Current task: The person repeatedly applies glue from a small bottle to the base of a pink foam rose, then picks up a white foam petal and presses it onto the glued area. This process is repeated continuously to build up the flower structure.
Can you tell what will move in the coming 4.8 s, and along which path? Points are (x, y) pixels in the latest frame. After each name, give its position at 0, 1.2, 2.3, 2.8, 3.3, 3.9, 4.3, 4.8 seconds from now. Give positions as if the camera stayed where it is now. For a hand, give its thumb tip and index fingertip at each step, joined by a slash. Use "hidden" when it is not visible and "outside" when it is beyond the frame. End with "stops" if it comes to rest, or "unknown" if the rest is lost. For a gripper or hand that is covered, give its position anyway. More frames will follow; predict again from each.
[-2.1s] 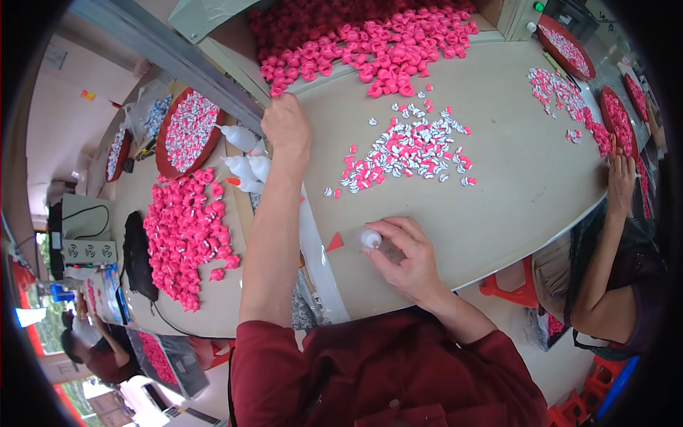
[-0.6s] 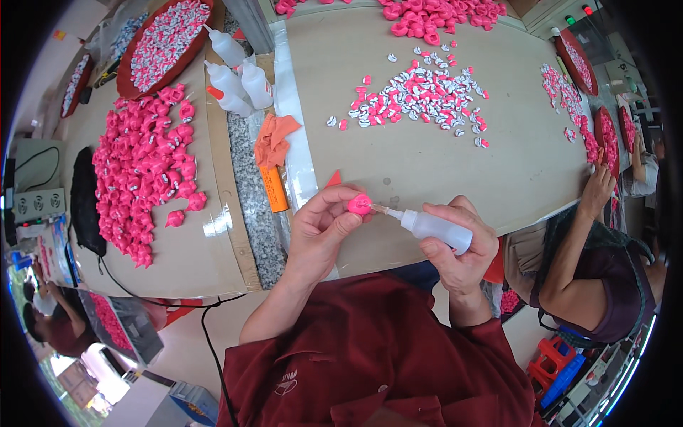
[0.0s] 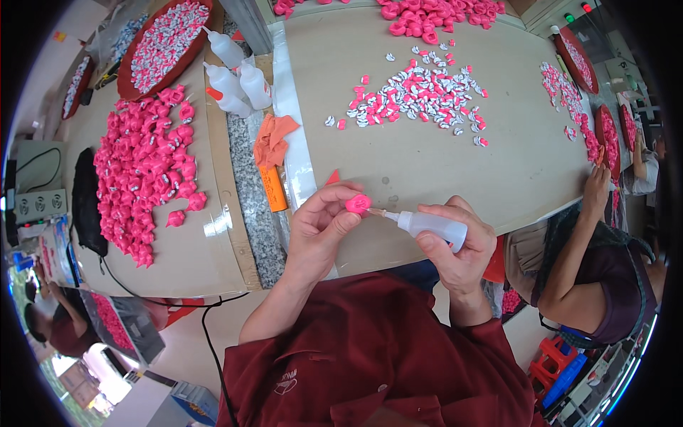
small glue bottle with needle tip: (432, 228) (396, 176) (374, 169) stops
pink foam rose: (357, 204) (351, 215) (370, 226) (378, 229) (379, 232) stops
small white and pink petal: hidden hidden (417, 200) (397, 220) (386, 226) (389, 232) (391, 238) (386, 238)
left hand: (357, 217)/(355, 196) (349, 229)/(348, 208) (365, 236)/(368, 215) (371, 237)/(373, 218) (375, 239)/(378, 220) (374, 240)/(381, 221) stops
right hand: (416, 235)/(427, 208) (390, 188)/(394, 158) (422, 204)/(413, 189) (402, 225)/(398, 212) (397, 231)/(390, 219) (397, 246)/(392, 235) (398, 238)/(393, 231) (391, 241)/(394, 234)

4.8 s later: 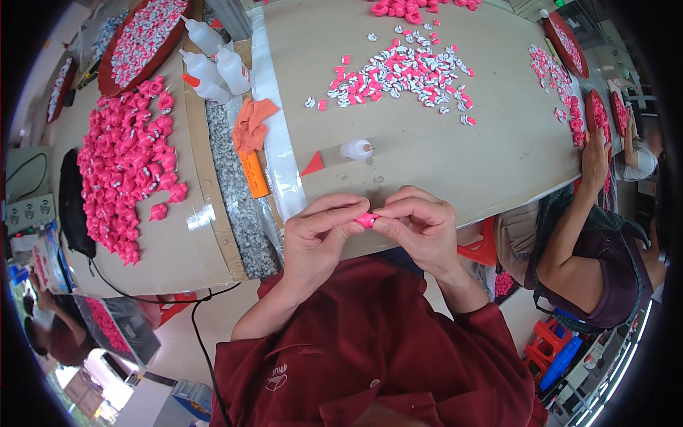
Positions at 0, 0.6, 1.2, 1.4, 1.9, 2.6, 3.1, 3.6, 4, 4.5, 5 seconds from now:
pink foam rose: (366, 220) (361, 214) (361, 212) (361, 212) (360, 210) (358, 210) (360, 205) (355, 206) (352, 204) hidden hidden
small white and pink petal: (372, 221) (369, 215) hidden hidden hidden hidden (369, 203) (363, 207) (361, 204) hidden hidden
left hand: (360, 225)/(366, 207) (357, 218)/(360, 197) (356, 219)/(360, 197) (355, 218)/(360, 197) (354, 215)/(358, 195) (353, 214)/(359, 195) (353, 210)/(359, 187) (353, 214)/(355, 185) (348, 211)/(355, 186) (133, 159)/(123, 147) (333, 80)/(334, 68)
right hand: (378, 223)/(380, 216) (374, 216)/(373, 209) (374, 212)/(372, 209) (374, 212)/(372, 207) (373, 212)/(371, 206) (371, 210)/(369, 205) (377, 203)/(370, 197) (373, 210)/(367, 200) (369, 210)/(363, 201) (389, 180)/(388, 172) (356, 171)/(364, 141)

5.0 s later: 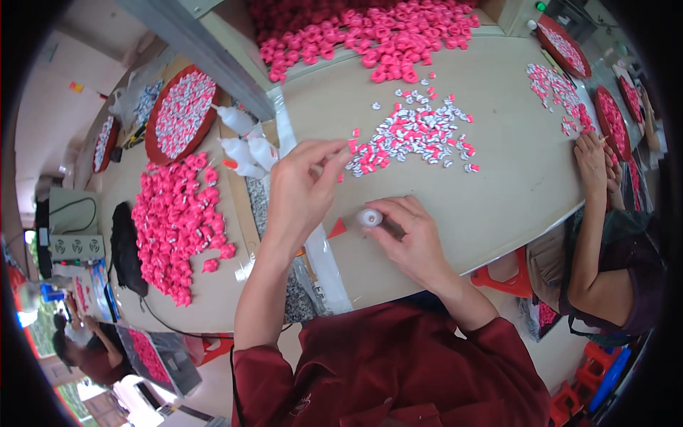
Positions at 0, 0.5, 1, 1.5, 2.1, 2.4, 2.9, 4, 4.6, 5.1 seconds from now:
small glue bottle with needle tip: (370, 218) (403, 206) (399, 216) (427, 240) (423, 266) (420, 265) (425, 263) (365, 212) stops
pink foam rose: hidden hidden (375, 233) (359, 246) (357, 249) (358, 250) (355, 249) (366, 259) (381, 267) (384, 274)
left hand: (342, 158)/(342, 146) (380, 79)/(366, 69) (370, 241)/(376, 221) (355, 253)/(361, 227) (354, 258)/(354, 243) (354, 259)/(353, 243) (352, 259)/(350, 242) (364, 270)/(366, 251) (374, 274)/(378, 257) (379, 279)/(384, 265)
right hand: (372, 231)/(376, 205) (394, 218)/(404, 194) (391, 225)/(401, 197) (410, 250)/(424, 219) (408, 276)/(417, 251) (406, 274)/(414, 251) (410, 271)/(420, 248) (398, 167)/(400, 157) (394, 269)/(391, 258) (398, 277)/(394, 268)

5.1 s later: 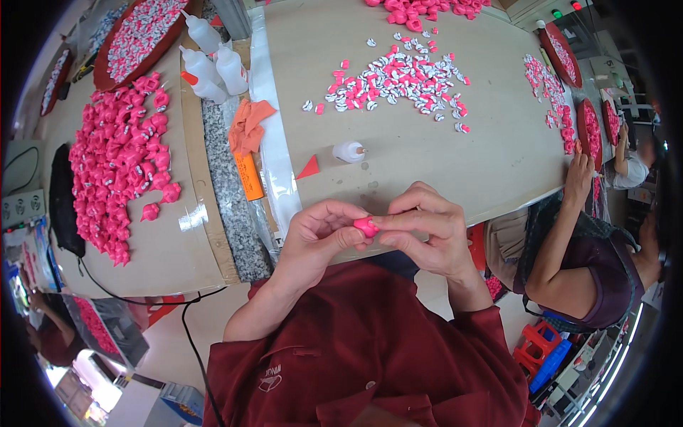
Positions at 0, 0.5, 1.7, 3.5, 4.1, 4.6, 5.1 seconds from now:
pink foam rose: (365, 226) (366, 230) (363, 226) (358, 220) stops
left hand: (359, 231)/(364, 216) (359, 233)/(368, 222) (354, 230)/(366, 221) (356, 227)/(361, 209) (352, 220)/(358, 202) (352, 221)/(357, 205) (353, 223)/(359, 209)
right hand: (382, 231)/(380, 219) (381, 229)/(383, 228) (373, 229)/(376, 225) (373, 222)/(371, 217) (374, 216)/(367, 206) (370, 218)/(367, 211) (370, 219)/(368, 213)

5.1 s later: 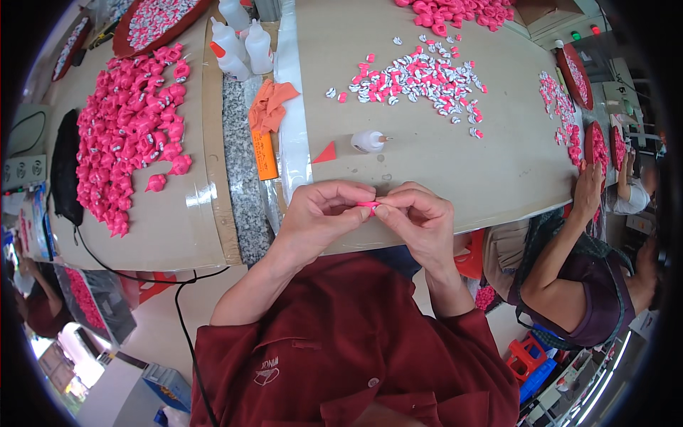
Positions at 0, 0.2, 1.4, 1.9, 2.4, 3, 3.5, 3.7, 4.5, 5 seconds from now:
small glue bottle with needle tip: (368, 141) (368, 141) (368, 141) (368, 141) (368, 141) (419, 150) (449, 175) (446, 209) (413, 220) (416, 220)
pink foam rose: (367, 207) (368, 207) (366, 199) (243, 151) (217, 142) (192, 133) stops
pink foam rose: hidden hidden hidden hidden hidden hidden (363, 107) (342, 179) (341, 193) (339, 193)
left hand: (365, 213)/(371, 200) (365, 210)/(372, 197) (365, 207)/(372, 181) (250, 158)/(246, 138) (263, 108)/(261, 84) (418, 24)/(414, 12) (372, 117)/(367, 91) (348, 196)/(343, 164) (351, 205)/(341, 184) (349, 204)/(340, 184)
right hand: (382, 211)/(381, 204) (382, 210)/(380, 203) (384, 199)/(378, 195) (393, 186)/(390, 182) (365, 163)/(379, 136) (397, 160)/(411, 134) (430, 185)/(441, 154) (420, 218)/(437, 184) (393, 229)/(406, 197) (397, 229)/(409, 201)

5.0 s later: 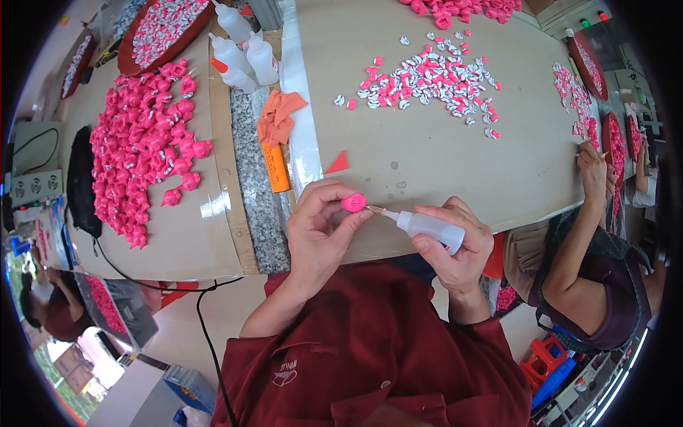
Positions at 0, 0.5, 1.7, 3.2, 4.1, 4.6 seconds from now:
small glue bottle with needle tip: (430, 231) (439, 221) (377, 155) stops
pink foam rose: (353, 203) (352, 203) (367, 214) (395, 230) (387, 226) (385, 222)
small white and pink petal: hidden hidden (420, 137) (404, 230) (394, 223) (390, 219)
left hand: (364, 213)/(353, 193) (364, 216)/(352, 194) (372, 231)/(365, 205) (391, 235)/(404, 215) (378, 227)/(392, 213) (374, 225)/(387, 209)
right hand: (411, 238)/(423, 210) (418, 233)/(431, 200) (426, 144)/(423, 136) (410, 229)/(408, 226) (397, 228)/(397, 222) (392, 225)/(395, 219)

